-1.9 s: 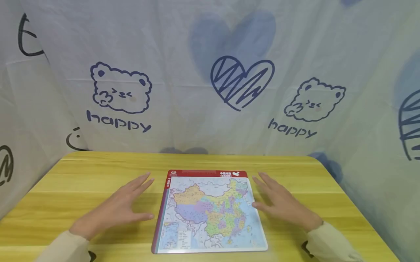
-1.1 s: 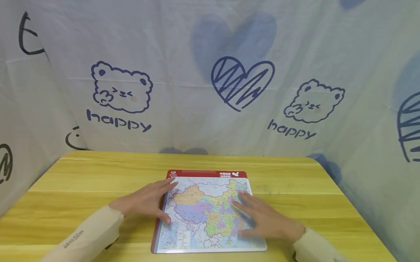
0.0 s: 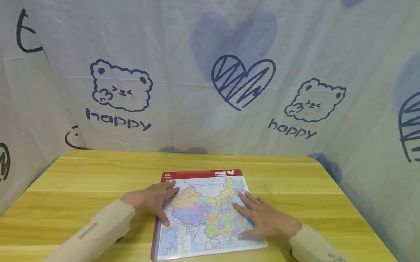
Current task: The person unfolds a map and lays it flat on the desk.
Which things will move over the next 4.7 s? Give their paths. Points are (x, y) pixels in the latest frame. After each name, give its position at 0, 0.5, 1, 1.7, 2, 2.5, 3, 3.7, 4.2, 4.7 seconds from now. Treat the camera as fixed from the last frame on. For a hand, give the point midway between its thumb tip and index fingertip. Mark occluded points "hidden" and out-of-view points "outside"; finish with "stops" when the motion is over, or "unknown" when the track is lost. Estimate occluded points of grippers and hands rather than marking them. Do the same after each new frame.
folding map with red border: (207, 210) (206, 208) (206, 206) (206, 207) (206, 206) (207, 207) (208, 203) (212, 202) (215, 204) (215, 204)
left hand: (176, 202) (176, 206) (177, 207) (173, 191) (172, 193) (171, 198) (170, 207) (174, 222) (181, 240) (180, 241)
right hand: (232, 214) (237, 206) (239, 200) (240, 203) (241, 208) (241, 207) (241, 195) (243, 182) (238, 176) (237, 174)

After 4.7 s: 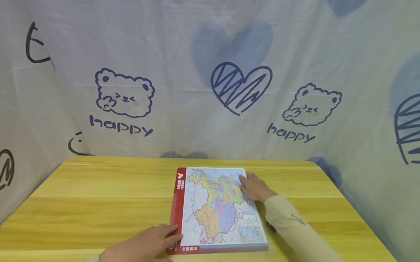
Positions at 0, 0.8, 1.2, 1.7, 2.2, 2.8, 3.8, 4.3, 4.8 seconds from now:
left hand: (181, 245) (180, 226) (179, 218) (180, 220) unknown
right hand: (237, 178) (235, 179) (221, 190) (204, 229) (204, 233) (205, 233) (204, 246) (206, 241) (209, 240)

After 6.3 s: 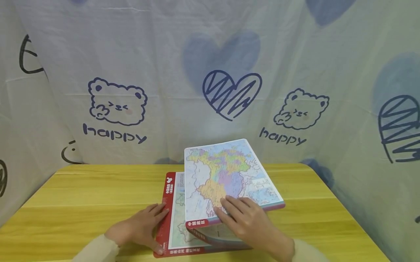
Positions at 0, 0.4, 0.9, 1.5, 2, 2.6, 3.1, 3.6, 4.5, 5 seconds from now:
folding map with red border: (218, 196) (220, 195) (220, 194) (219, 193) (218, 191) (215, 190) (214, 186) (216, 183) (218, 186) (224, 187)
left hand: (168, 225) (165, 224) (160, 224) (155, 224) (149, 223) (141, 222) (135, 221) (126, 219) (117, 218) (115, 218)
right hand: (218, 206) (222, 203) (227, 200) (233, 197) (238, 194) (245, 184) (255, 176) (264, 174) (277, 182) (291, 186)

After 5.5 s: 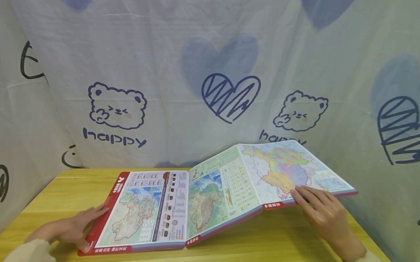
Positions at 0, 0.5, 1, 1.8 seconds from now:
folding map with red border: (221, 193) (223, 196) (222, 197) (216, 203)
right hand: (290, 193) (294, 198) (294, 202) (286, 221)

